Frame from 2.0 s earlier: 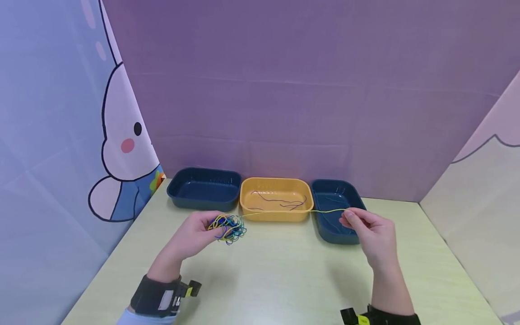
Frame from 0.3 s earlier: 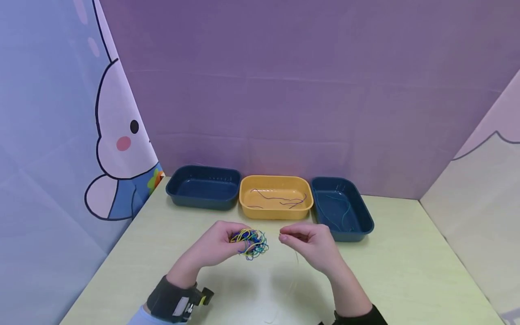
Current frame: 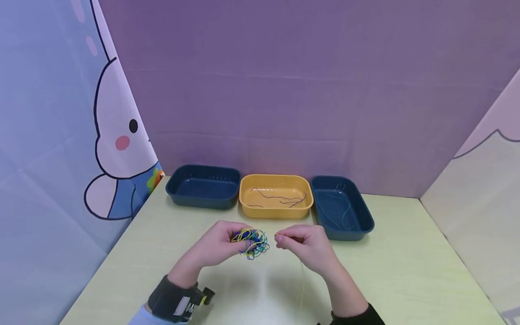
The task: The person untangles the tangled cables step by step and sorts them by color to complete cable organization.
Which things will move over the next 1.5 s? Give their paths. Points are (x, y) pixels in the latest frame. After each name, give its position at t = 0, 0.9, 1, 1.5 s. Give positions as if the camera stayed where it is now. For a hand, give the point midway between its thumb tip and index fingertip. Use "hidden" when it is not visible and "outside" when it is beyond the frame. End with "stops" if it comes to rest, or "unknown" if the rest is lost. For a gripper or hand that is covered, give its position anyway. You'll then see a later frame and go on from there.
tangled bundle of colored cables: (251, 242) (232, 228) (225, 222) hidden
yellow cable: (302, 269) (331, 224) (335, 210) hidden
left hand: (253, 236) (233, 222) (229, 217) unknown
right hand: (274, 234) (315, 209) (326, 207) unknown

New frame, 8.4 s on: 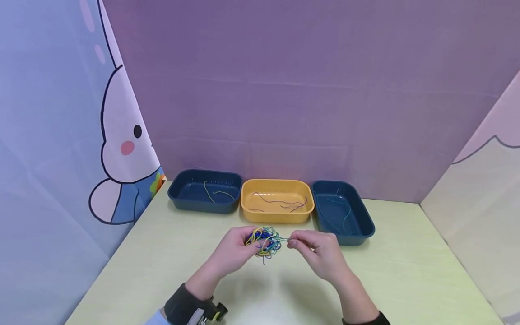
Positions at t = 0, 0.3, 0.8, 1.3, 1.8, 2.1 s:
green cable: hidden (286, 237) (296, 232) (304, 229) (308, 226) hidden

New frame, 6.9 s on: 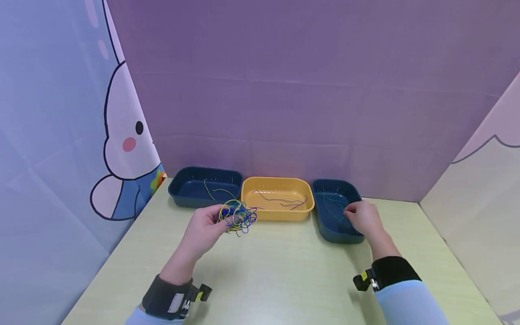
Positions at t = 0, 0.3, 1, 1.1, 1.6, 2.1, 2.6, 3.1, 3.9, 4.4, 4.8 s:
tangled bundle of colored cables: (238, 217) (237, 215) (237, 216) (237, 216) (237, 216) (239, 217) (238, 216) (248, 224) (262, 236) (263, 242) (262, 242)
left hand: (235, 211) (233, 211) (234, 212) (234, 212) (234, 211) (236, 212) (235, 211) (245, 217) (259, 229) (263, 234) (262, 233)
right hand: (337, 209) (336, 210) (337, 215) (337, 215) (343, 206) (350, 199) (348, 208) (327, 212) (282, 231) (276, 236) (277, 237)

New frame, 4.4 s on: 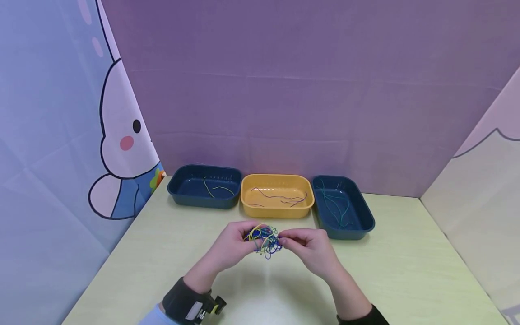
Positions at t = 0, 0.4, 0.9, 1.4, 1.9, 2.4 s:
tangled bundle of colored cables: (264, 240) (263, 240) (255, 231) (236, 217) (222, 210) (226, 210)
blue cable: (276, 242) (275, 242) (279, 232) (285, 221) (303, 221) (302, 225)
left hand: (264, 232) (262, 230) (255, 224) (236, 210) (223, 203) (226, 205)
right hand: (276, 234) (277, 235) (287, 230) (312, 218) (338, 209) (338, 208)

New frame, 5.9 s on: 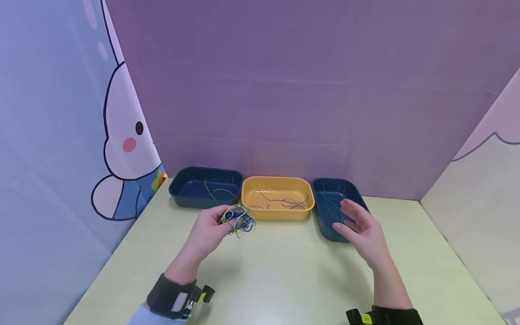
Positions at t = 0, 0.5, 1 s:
tangled bundle of colored cables: (238, 219) (242, 221) (247, 226)
right hand: (333, 209) (329, 209) (305, 213)

